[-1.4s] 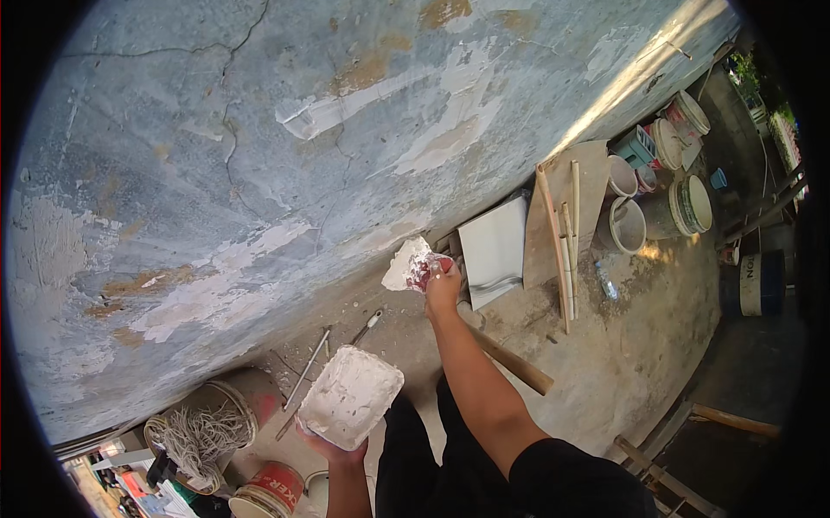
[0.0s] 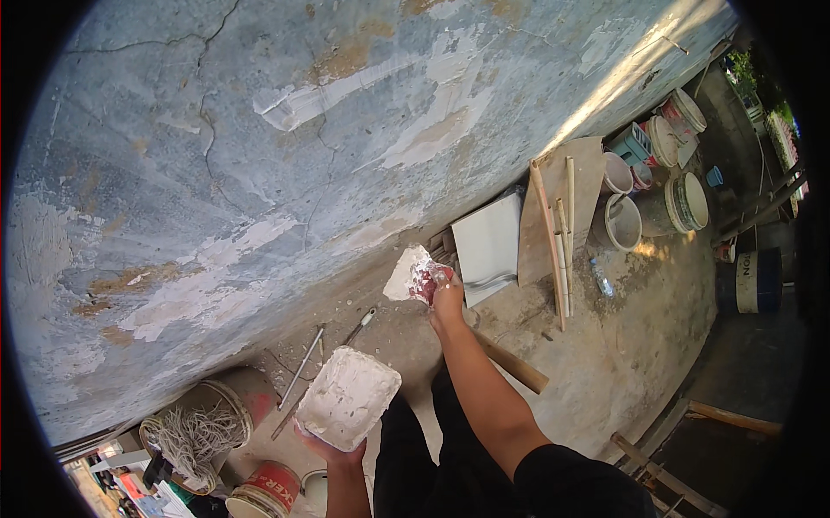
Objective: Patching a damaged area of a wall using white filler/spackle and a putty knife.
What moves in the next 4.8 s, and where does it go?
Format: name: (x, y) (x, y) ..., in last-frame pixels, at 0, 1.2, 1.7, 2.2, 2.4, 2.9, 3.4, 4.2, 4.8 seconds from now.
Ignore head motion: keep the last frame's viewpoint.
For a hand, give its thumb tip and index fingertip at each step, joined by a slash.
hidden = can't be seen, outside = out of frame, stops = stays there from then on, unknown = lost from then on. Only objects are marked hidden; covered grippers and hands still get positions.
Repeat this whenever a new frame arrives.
rectangular tub of white filler: (348, 398) (350, 393) (347, 394) (344, 396) (343, 396) (351, 392) (354, 368) (366, 360) (363, 355)
red-handled putty knife: (418, 277) (419, 270) (414, 261) (428, 255) (411, 271) (418, 272) (422, 316) (418, 312) (410, 322)
right hand: (431, 270)/(426, 265) (434, 266)/(431, 261) (433, 261)/(423, 254) (441, 256)/(430, 249) (428, 268)/(416, 263) (437, 267)/(424, 261) (436, 322)/(435, 311) (427, 325)/(433, 316) (420, 330)/(430, 313)

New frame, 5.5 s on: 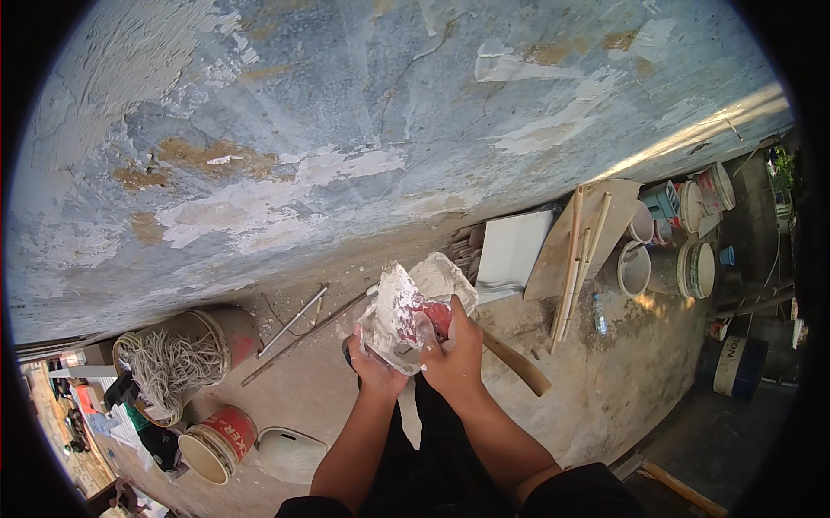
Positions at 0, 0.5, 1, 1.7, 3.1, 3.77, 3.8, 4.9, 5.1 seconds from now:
rectangular tub of white filler: (423, 308) (424, 312) (439, 381) (460, 456) (449, 455) (504, 433) (505, 432) (439, 304) (421, 297)
red-handled putty knife: (409, 310) (392, 391) (565, 330) (676, 321) (537, 440) (637, 372) (634, 367) (472, 335) (475, 322)
left hand: (349, 324)/(386, 297) (326, 344)/(372, 303) (319, 416)/(394, 336) outside/(383, 407) (329, 515)/(369, 399) (369, 495)/(452, 379) (371, 494)/(454, 378) (326, 302)/(410, 264) (318, 282)/(396, 257)
right hand: (421, 322)/(441, 302) (430, 390)/(448, 383) (580, 367)/(609, 324) (683, 374)/(711, 287) (579, 438)/(602, 369) (656, 389)/(670, 333) (653, 386)/(665, 331) (493, 337)/(483, 315) (494, 325)/(484, 308)

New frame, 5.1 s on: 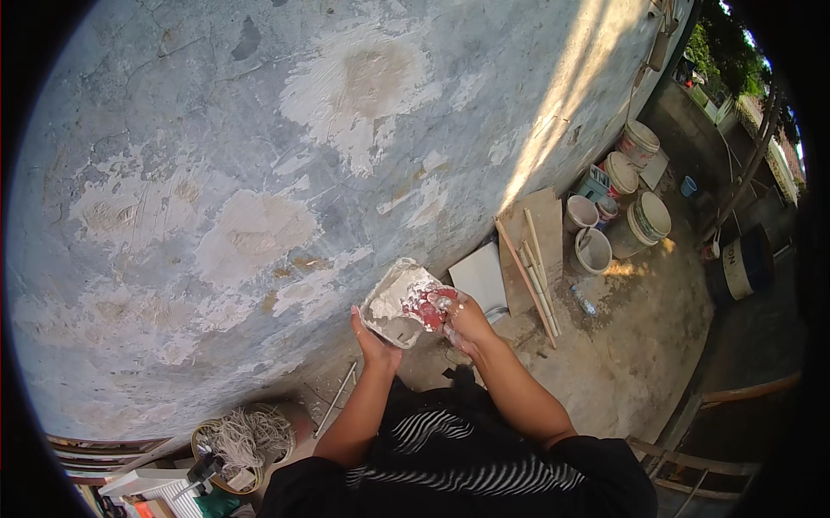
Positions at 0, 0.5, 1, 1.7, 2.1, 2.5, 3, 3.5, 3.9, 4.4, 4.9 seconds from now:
rectangular tub of white filler: (399, 303) (388, 315) (367, 356) (383, 355) (383, 354) (384, 353) (383, 351) (384, 352) (385, 353) (382, 352) (376, 356)
red-handled putty knife: (423, 300) (460, 290) (440, 293) (432, 280) (446, 288) (427, 280) (444, 291) (454, 261) (446, 289) (437, 297) (430, 288)
left hand: (352, 308)/(383, 290) (343, 317)/(375, 303) (330, 359)/(353, 346) (347, 357)/(369, 345) unknown
right hand: (431, 298)/(425, 294) (473, 299)/(468, 295) (443, 298)/(445, 294) (435, 281)/(433, 277) (449, 291)/(447, 286) (428, 278)/(426, 273) (447, 292)/(445, 288) (460, 263)/(456, 257) (453, 291)/(448, 285) (444, 304)/(441, 297) (432, 291)/(431, 287)

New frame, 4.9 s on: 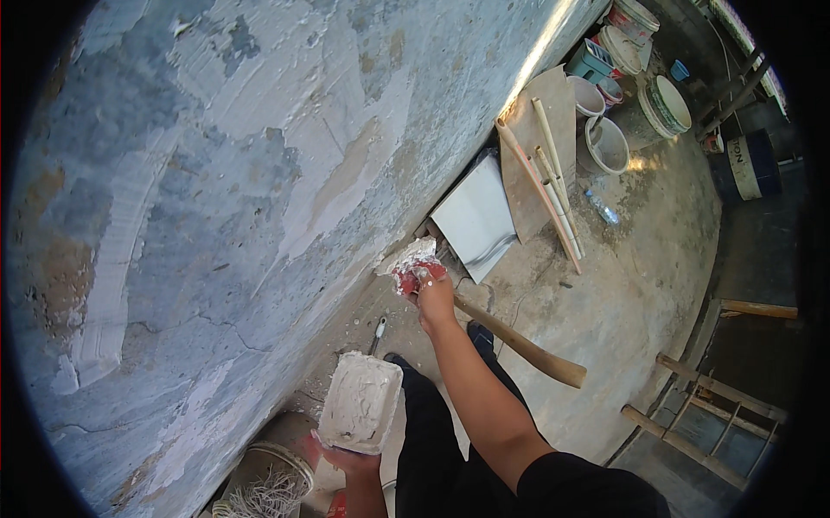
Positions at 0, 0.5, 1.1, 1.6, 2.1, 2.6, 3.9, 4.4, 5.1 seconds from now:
rectangular tub of white filler: (361, 403) (365, 402) (370, 400) (373, 401) (345, 412) (349, 408) (338, 432) (350, 429) outside
red-handled putty knife: (411, 265) (415, 249) (422, 237) (451, 247) (383, 270) (379, 281) (365, 281) (390, 317) outside
right hand: (417, 270)/(413, 264) (424, 238)/(414, 235) (431, 231)/(420, 225) (464, 255)/(456, 245) (390, 268)/(386, 265) (382, 272)/(376, 271) (361, 292)/(364, 292) (395, 334)/(391, 328) outside

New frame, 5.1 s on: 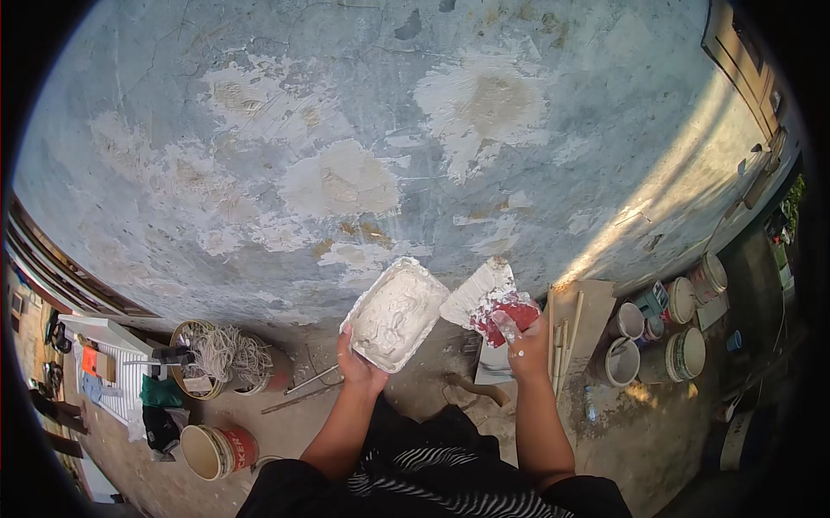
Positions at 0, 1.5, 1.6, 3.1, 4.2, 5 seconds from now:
rectangular tub of white filler: (396, 313) (476, 321) (476, 322) (477, 329) (410, 318) (379, 352)
red-handled putty knife: (489, 304) (534, 274) (534, 274) (463, 280) (536, 287) (472, 324)
left hand: (343, 323)/(375, 301) (420, 309)/(458, 294) (419, 308)/(458, 294) (424, 285)/(470, 289) (358, 309)/(395, 303) (349, 336)/(371, 337)
right hand: (497, 313)/(500, 304) (549, 286)/(545, 272) (547, 285)/(544, 271) (474, 289)/(480, 256) (545, 295)/(543, 286) (475, 327)/(475, 324)

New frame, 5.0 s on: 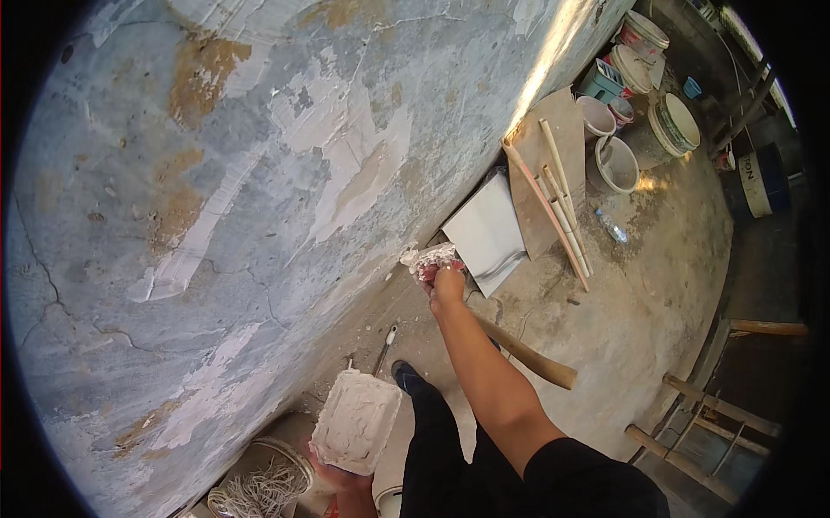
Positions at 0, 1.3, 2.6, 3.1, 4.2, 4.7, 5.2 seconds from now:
red-handled putty knife: (432, 263) (423, 254) (429, 277) (375, 305) (405, 262) (435, 259) (379, 296)
right hand: (438, 264)/(435, 259) (431, 249)/(422, 246) (419, 293)/(423, 286) (384, 321)/(386, 314) (403, 264)/(401, 260) (436, 268)/(436, 264) (382, 313)/(384, 308)

